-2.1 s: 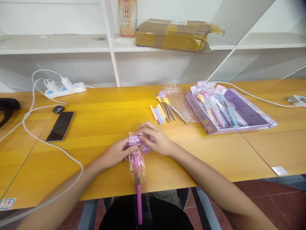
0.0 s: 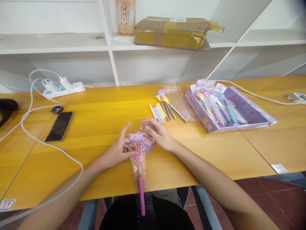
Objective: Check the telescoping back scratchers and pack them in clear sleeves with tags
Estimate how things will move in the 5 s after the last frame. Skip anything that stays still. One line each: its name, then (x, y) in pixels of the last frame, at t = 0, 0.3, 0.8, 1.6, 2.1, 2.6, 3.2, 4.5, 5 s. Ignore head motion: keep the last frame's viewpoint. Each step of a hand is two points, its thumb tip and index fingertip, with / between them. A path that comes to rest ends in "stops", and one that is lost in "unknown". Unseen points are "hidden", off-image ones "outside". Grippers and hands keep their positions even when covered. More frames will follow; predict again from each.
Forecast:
pink back scratcher in clear sleeve with tag: (141, 174) (141, 175) (141, 174) (140, 137) (213, 80) (217, 103) (218, 107) stops
telescoping metal back scratcher with yellow claw: (175, 109) (175, 109) (175, 109) (175, 109) (175, 109) (175, 109) (174, 108) (166, 99) (149, 112)
left hand: (139, 152)/(130, 127) (139, 153)/(136, 139) (140, 154)/(135, 144) (119, 129)/(112, 116) (125, 132)/(125, 123) (127, 134)/(129, 126) (126, 133)/(130, 131) (128, 133)/(131, 134) (128, 134)/(131, 134)
right hand: (145, 128)/(140, 125) (138, 138)/(136, 133) (136, 139)/(134, 134) (142, 144)/(143, 143) (206, 93)/(201, 89) (212, 107)/(219, 100) (175, 110)/(175, 109) (167, 108)/(167, 105) (153, 117)/(156, 112)

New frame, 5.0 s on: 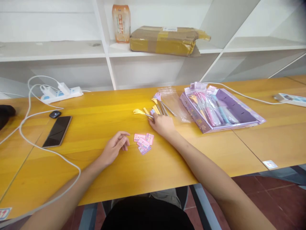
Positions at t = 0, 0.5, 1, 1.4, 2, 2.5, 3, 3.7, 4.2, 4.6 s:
telescoping metal back scratcher with yellow claw: (146, 114) (133, 137) (157, 115) (155, 119) (154, 122) (155, 122) (153, 123) (152, 122) (148, 124) (144, 128)
yellow handle grip: (147, 113) (125, 136) (123, 140) (126, 142) (127, 143) (128, 145) (129, 146) (130, 144) stops
left hand: (126, 136)/(129, 137) (128, 138)/(128, 142) (125, 137)/(129, 139) (129, 142)/(133, 143) (131, 143)/(129, 150) (132, 146)/(132, 152) (133, 146)/(134, 152) (132, 146)/(128, 154) stops
right hand: (150, 119)/(153, 114) (135, 146)/(138, 145) (151, 118)/(145, 126) (154, 115)/(148, 124) (150, 121)/(147, 127) (151, 123)/(147, 130) (149, 126)/(144, 133) (170, 105)/(159, 113) (160, 111)/(149, 121) (152, 117)/(141, 127)

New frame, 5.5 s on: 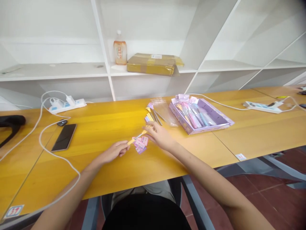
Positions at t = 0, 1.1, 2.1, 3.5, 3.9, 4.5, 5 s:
telescoping metal back scratcher with yellow claw: (139, 135) (151, 152) (149, 160) (150, 157) (153, 157) (149, 161) (144, 165)
yellow handle grip: (129, 143) (94, 163) (93, 171) (88, 170) (89, 169) (106, 173) (123, 171)
left hand: (129, 142)/(127, 150) (106, 162)/(107, 160) (108, 170)/(109, 166) (102, 169)/(106, 165) (103, 167)/(106, 163) (121, 169)/(121, 168) (138, 168)/(137, 167)
right hand: (145, 136)/(143, 128) (191, 145)/(188, 146) (185, 154)/(181, 154) (191, 151)/(189, 151) (199, 150)/(198, 150) (172, 156)/(169, 158) (149, 163)/(149, 168)

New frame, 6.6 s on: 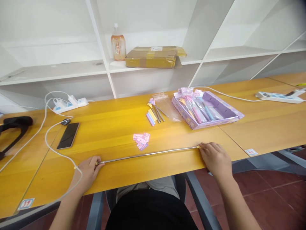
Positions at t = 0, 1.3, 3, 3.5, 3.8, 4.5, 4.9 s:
telescoping metal back scratcher with yellow claw: (153, 153) (133, 120) (130, 119) (134, 120) (136, 120) (148, 114) (136, 132)
yellow handle grip: (88, 165) (124, 133) (123, 133) (127, 136) (129, 136) (156, 128) (151, 136)
clear plastic sleeve: (168, 107) (164, 106) (164, 113) (120, 130) (124, 133) (108, 128) (107, 128)
left hand: (103, 162)/(99, 163) (127, 131)/(128, 132) (127, 133)/(127, 132) (134, 140)/(135, 133) (135, 141)/(135, 144) (114, 126)/(115, 128) (114, 126)/(116, 128)
right hand: (202, 146)/(200, 147) (167, 106)/(165, 104) (162, 110)/(162, 105) (137, 146)/(131, 133) (138, 133)/(136, 131) (151, 120)/(147, 124) (143, 134)/(149, 142)

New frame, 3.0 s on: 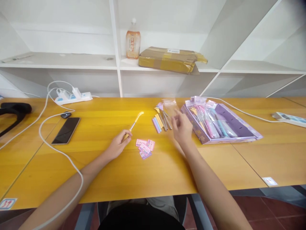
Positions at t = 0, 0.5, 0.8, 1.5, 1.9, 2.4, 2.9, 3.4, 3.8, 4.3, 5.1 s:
telescoping metal back scratcher with yellow claw: (136, 121) (140, 123) (143, 125) (158, 120) (141, 138) (141, 138) (133, 136) (125, 130) (121, 130) (121, 124) (124, 127)
yellow handle grip: (126, 136) (131, 140) (132, 141) (165, 137) (158, 145) (157, 146) (149, 145) (144, 137) (139, 143) (133, 144) (134, 145)
clear plastic sleeve: (174, 120) (123, 133) (127, 137) (111, 129) (110, 129) (110, 125) (115, 126) (111, 126) (121, 130) (122, 126) (124, 128)
left hand: (130, 137)/(130, 136) (137, 147)/(139, 138) (139, 148)/(138, 150) (118, 127)/(117, 129) (118, 127)/(119, 129) (127, 134)/(126, 130) (124, 131)/(123, 130) (115, 125)/(116, 126) (130, 137)/(132, 136) (137, 148)/(141, 149) (138, 148)/(141, 142)
right hand: (173, 117)/(173, 111) (140, 154)/(136, 138) (143, 139)/(141, 136) (161, 127)/(155, 130) (150, 142)/(154, 151) (148, 143)/(153, 152) (146, 145)/(142, 138) (153, 145)/(144, 137) (148, 154)/(143, 143) (138, 157)/(136, 145) (144, 157)/(142, 155)

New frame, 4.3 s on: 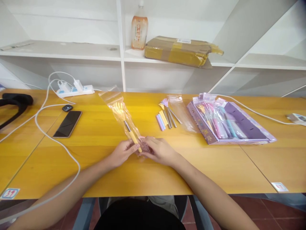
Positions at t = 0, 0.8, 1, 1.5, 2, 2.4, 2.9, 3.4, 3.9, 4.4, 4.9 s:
telescoping metal back scratcher with yellow claw: (124, 119) (126, 123) (131, 125) (126, 126) (125, 126) (128, 122) (129, 148) (140, 166) (140, 170) (140, 173) (141, 175)
yellow handle grip: (135, 141) (136, 142) (140, 145) (138, 144) (140, 146) (138, 143) (139, 171) (145, 198) (143, 204) (138, 208) (138, 211)
clear plastic sleeve: (124, 121) (126, 124) (131, 126) (127, 127) (126, 127) (128, 124) (132, 153) (143, 177) (143, 181) (140, 183) (141, 185)
pink paper tag: (153, 142) (153, 142) (153, 142) (153, 142) (153, 142) (153, 142) (153, 142) (153, 142) (151, 132) (142, 144) (143, 141)
left hand: (139, 145)/(143, 147) (141, 145)/(144, 139) (141, 149)/(147, 143) (143, 151)/(144, 145) (144, 152)/(145, 150) (140, 148)/(143, 142) (122, 128)/(122, 127) (137, 138)/(136, 137) (138, 140)/(137, 142) (136, 138)/(142, 145) (143, 151)/(146, 142)
right hand: (141, 154)/(138, 141) (146, 155)/(145, 153) (145, 153)/(146, 151) (146, 146)/(148, 145) (144, 148)/(147, 154) (142, 147)/(148, 153) (143, 176)/(151, 176) (149, 151)/(152, 144) (152, 134)/(158, 138) (147, 147)/(149, 149) (148, 140)/(151, 140)

